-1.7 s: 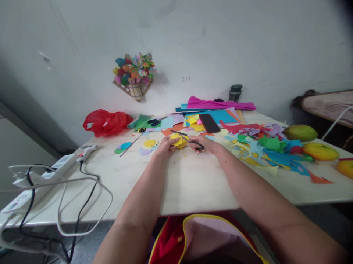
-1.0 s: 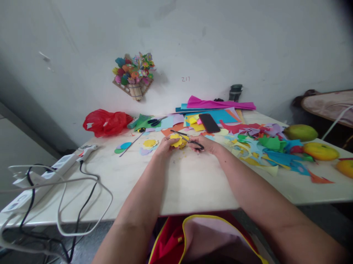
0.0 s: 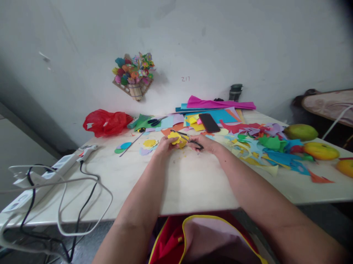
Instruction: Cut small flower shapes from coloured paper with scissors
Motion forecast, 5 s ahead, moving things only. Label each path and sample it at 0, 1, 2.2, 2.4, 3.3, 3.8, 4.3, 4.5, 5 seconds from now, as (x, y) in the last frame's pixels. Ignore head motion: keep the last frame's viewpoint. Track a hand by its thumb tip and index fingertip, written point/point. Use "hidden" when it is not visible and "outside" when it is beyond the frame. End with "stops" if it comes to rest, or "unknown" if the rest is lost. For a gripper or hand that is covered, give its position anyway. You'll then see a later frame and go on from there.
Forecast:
black-handled scissors: (189, 139) (189, 139) (190, 139) (190, 139) (189, 139) (189, 139) (190, 137) (190, 136) (193, 133)
yellow paper flower: (175, 138) (175, 137) (177, 139) (177, 139) (177, 139) (178, 140) (179, 138) (180, 139) (184, 140)
right hand: (184, 144)/(191, 146) (184, 145)/(192, 146) (186, 146)/(190, 146) (185, 146)/(190, 147) (185, 146)/(190, 147) (185, 146)/(190, 147) (184, 143)/(189, 142) (185, 142)/(188, 140) (186, 136)/(189, 135)

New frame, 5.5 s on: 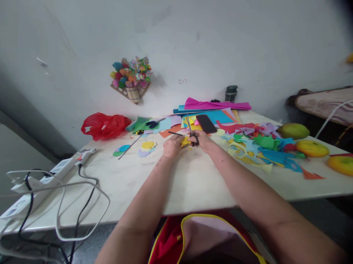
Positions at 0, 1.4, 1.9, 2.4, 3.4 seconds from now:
black-handled scissors: (191, 133) (186, 138) stops
yellow paper flower: (185, 142) (172, 137) stops
left hand: (181, 143)/(186, 138) (176, 136)/(175, 135) stops
right hand: (185, 138)/(188, 134) (181, 142)/(186, 144) (180, 143)/(183, 145) stops

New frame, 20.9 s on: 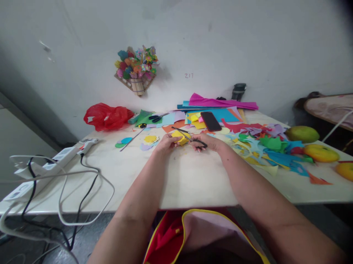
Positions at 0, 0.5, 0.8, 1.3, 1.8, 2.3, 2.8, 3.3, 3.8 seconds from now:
black-handled scissors: (191, 139) (192, 139) (191, 138) (192, 133) (192, 131) (192, 131) (193, 130) (190, 136) (189, 136)
left hand: (183, 138)/(178, 140) (184, 138)/(179, 141) (184, 138)/(180, 140) (185, 139)/(183, 139) (189, 144)/(186, 141) (186, 138)/(186, 139) (185, 137)/(183, 136) (181, 133)/(179, 131) (179, 131)/(178, 130)
right hand: (187, 145)/(192, 146) (187, 146)/(192, 146) (187, 146)/(191, 145) (188, 138)/(190, 136) (187, 138)/(189, 133) (186, 139)/(189, 133) (187, 138)/(189, 133) (184, 140)/(188, 142) (184, 139)/(187, 142)

